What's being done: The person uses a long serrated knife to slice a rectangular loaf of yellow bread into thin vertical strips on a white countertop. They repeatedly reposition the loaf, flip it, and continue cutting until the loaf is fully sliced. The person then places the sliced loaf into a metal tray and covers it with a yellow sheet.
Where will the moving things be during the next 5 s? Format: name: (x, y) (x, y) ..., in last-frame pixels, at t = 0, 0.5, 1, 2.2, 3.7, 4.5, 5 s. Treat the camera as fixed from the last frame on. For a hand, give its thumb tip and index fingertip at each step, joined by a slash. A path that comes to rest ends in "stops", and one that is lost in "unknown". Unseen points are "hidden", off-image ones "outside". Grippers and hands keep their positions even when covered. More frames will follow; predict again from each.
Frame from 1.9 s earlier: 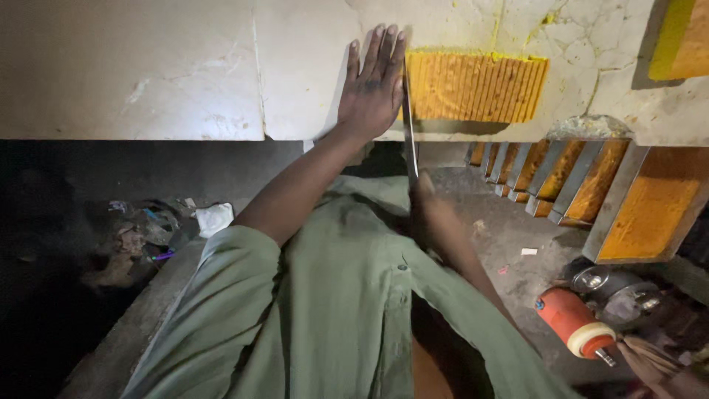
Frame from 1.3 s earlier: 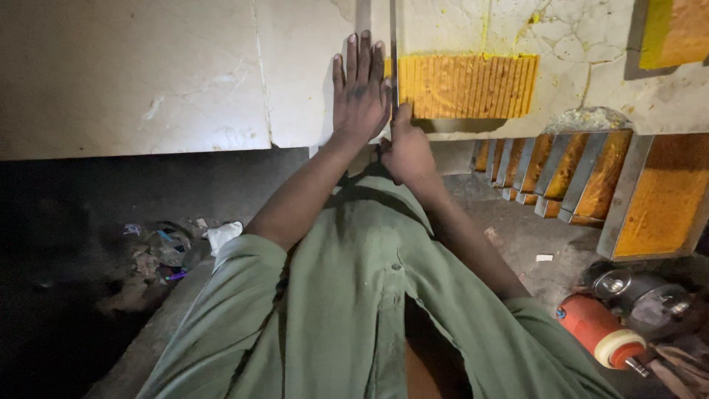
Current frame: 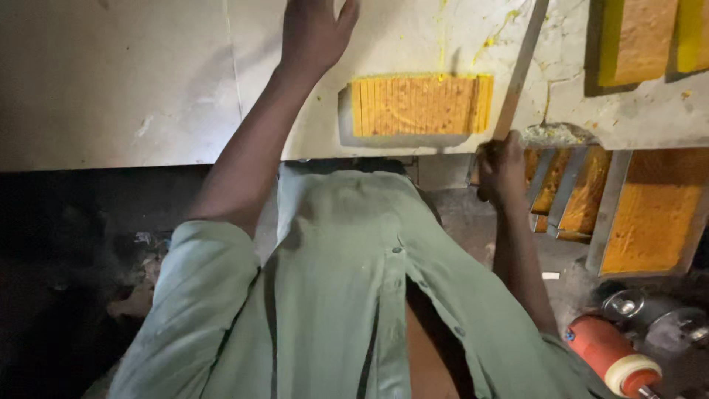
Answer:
long serrated knife: (524, 61) outside outside (520, 120) (671, 52) (511, 117) (474, 96)
rectangular yellow bread loaf: (421, 105) (331, 88) outside hidden hidden hidden hidden
rectangular yellow bread loaf: (640, 40) (640, 40) (640, 40) (640, 40) hidden (445, 113) (411, 122)
right hand: (480, 149)/(498, 137) (387, 91)/(397, 85) outside (457, 170)/(455, 173) (610, 108)/(629, 107) (504, 183)/(512, 174) (466, 175)/(482, 157)

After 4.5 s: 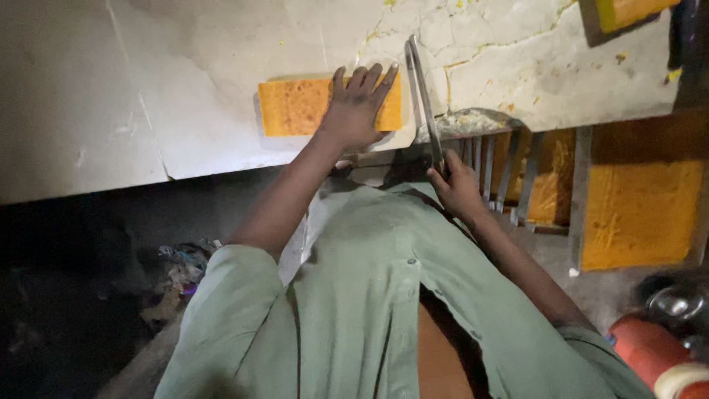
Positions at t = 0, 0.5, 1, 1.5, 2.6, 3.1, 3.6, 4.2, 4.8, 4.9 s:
long serrated knife: (424, 100) (378, 83) (384, 144) (412, 136) (362, 69) (372, 85) (370, 123) (370, 136) (367, 142) (361, 112)
rectangular yellow bread loaf: (329, 105) (302, 118) (304, 121) (295, 122) (302, 115) stops
thin yellow bread end slice: hidden hidden (374, 100) (391, 55) hidden hidden hidden hidden hidden hidden
left hand: (389, 137)/(392, 69) (369, 112)/(361, 69) (370, 117)/(362, 76) (361, 93)/(361, 65) (361, 100)/(350, 62) (360, 105)/(351, 71) (356, 109)/(345, 72) (351, 110)/(341, 71) (347, 109)/(335, 71) (347, 108)/(334, 70)
right hand: (427, 171)/(438, 160) (386, 166)/(401, 145) (385, 217)/(397, 195) (401, 209)/(413, 198) (373, 151)/(382, 124) (383, 172)/(395, 141) (376, 210)/(388, 174) (376, 212)/(382, 177) (372, 221)/(384, 186) (373, 201)/(385, 169)

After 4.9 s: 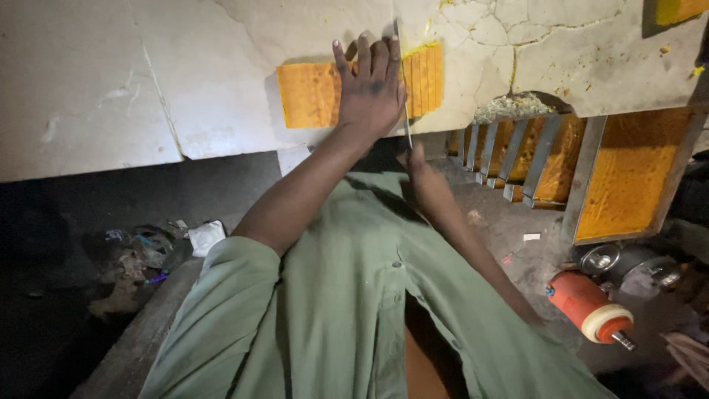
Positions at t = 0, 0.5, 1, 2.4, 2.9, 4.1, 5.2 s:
long serrated knife: (403, 89) (412, 124) (392, 55) (397, 122) (370, 48) (366, 37) (365, 92)
left hand: (399, 84)/(391, 40) (395, 85)/(387, 38) (391, 80)/(380, 35) (378, 85)/(367, 40) (374, 80)/(359, 36) (362, 79)/(351, 34) (355, 86)/(341, 42)
right hand: (413, 184)/(426, 151) (407, 207)/(425, 167) (398, 160)/(416, 113) (400, 188)/(406, 165) (376, 147)/(392, 102) (369, 140)/(385, 102) (379, 187)/(388, 148)

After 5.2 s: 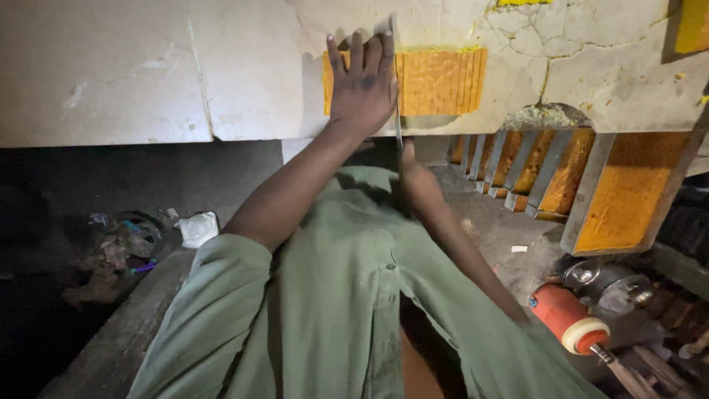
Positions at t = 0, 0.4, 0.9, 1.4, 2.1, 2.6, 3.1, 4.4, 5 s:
long serrated knife: (397, 89) (393, 59) (388, 29) (384, 66) (378, 62) (387, 119) (371, 68) (359, 67) (355, 43)
left hand: (392, 81)/(384, 36) (387, 76)/(379, 31) (382, 75)/(377, 29) (380, 76)/(374, 31) (373, 79)/(368, 31) (373, 75)/(367, 32) (364, 72)/(359, 29) (354, 73)/(347, 27) (347, 77)/(343, 28)
right hand: (401, 185)/(414, 147) (388, 163)/(408, 116) (383, 133)/(402, 88) (388, 158)/(400, 122) (381, 160)/(394, 121) (378, 196)/(394, 163) (371, 170)/(386, 122) (360, 169)/(376, 123) (362, 143)/(373, 103)

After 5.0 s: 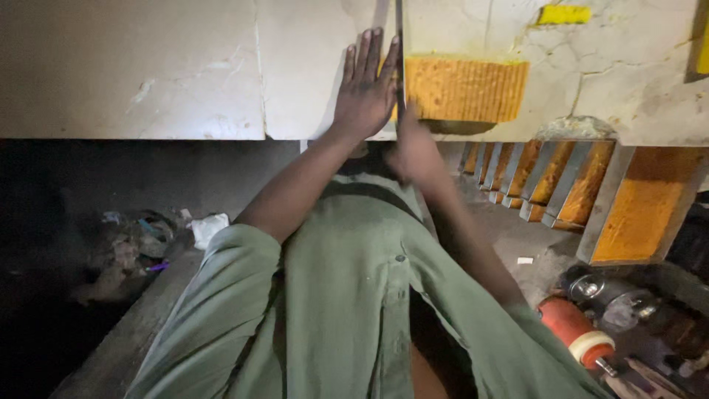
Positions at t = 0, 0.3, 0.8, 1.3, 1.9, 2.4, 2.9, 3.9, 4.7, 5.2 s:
long serrated knife: (400, 53) (396, 88) (401, 127) (402, 53) (389, 127) (464, 59) (578, 1) outside outside (456, 168)
rectangular yellow bread loaf: (450, 89) (453, 90) (453, 88) (450, 90) (454, 92) (452, 88) (452, 88) outside outside hidden
thin yellow bread end slice: hidden hidden hidden hidden (383, 77) (358, 74) hidden hidden hidden hidden
left hand: (390, 85)/(392, 39) (393, 87)/(391, 42) (389, 85)/(390, 43) (376, 80)/(368, 38) (378, 86)/(382, 47) (364, 102)/(363, 63) (433, 20)/outside outside outside (367, 161)/(383, 130)
right hand: (400, 148)/(412, 111) (394, 180)/(410, 142) (384, 213)/(405, 171) (383, 136)/(407, 103) (373, 204)/(393, 175) (415, 159)/(435, 129) (523, 95)/(538, 85) outside (397, 45)/(405, 42) (424, 216)/(425, 221)

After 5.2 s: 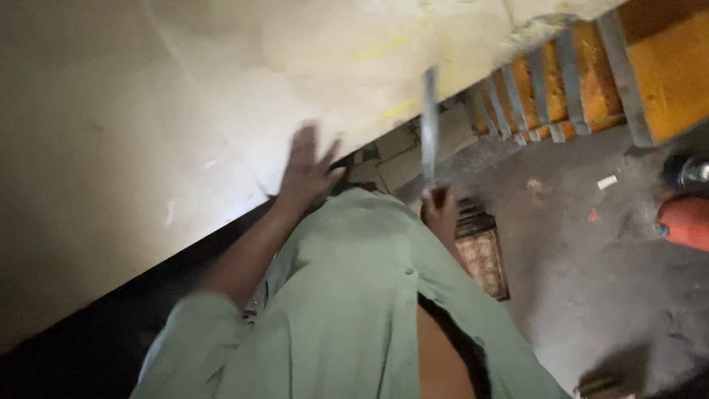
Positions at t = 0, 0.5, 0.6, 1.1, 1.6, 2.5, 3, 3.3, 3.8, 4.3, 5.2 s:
long serrated knife: (430, 127) (526, 121) (542, 99) (605, 55) outside (414, 47) (440, 94) (420, 53) (453, 73) (365, 14) (400, 106)
rectangular yellow bread loaf: hidden hidden hidden outside outside (359, 85) (360, 93) (356, 94) (353, 71) (338, 24) (361, 66)
right hand: (427, 186)/(433, 190) (505, 170)/(513, 179) (533, 148)/(549, 152) (599, 104)/(611, 108) (587, 53)/(597, 48) (443, 113)/(446, 87) (474, 153)/(472, 132) (444, 118)/(446, 96) (471, 143)/(481, 122) (392, 76)/(392, 43) (431, 167)/(429, 147)

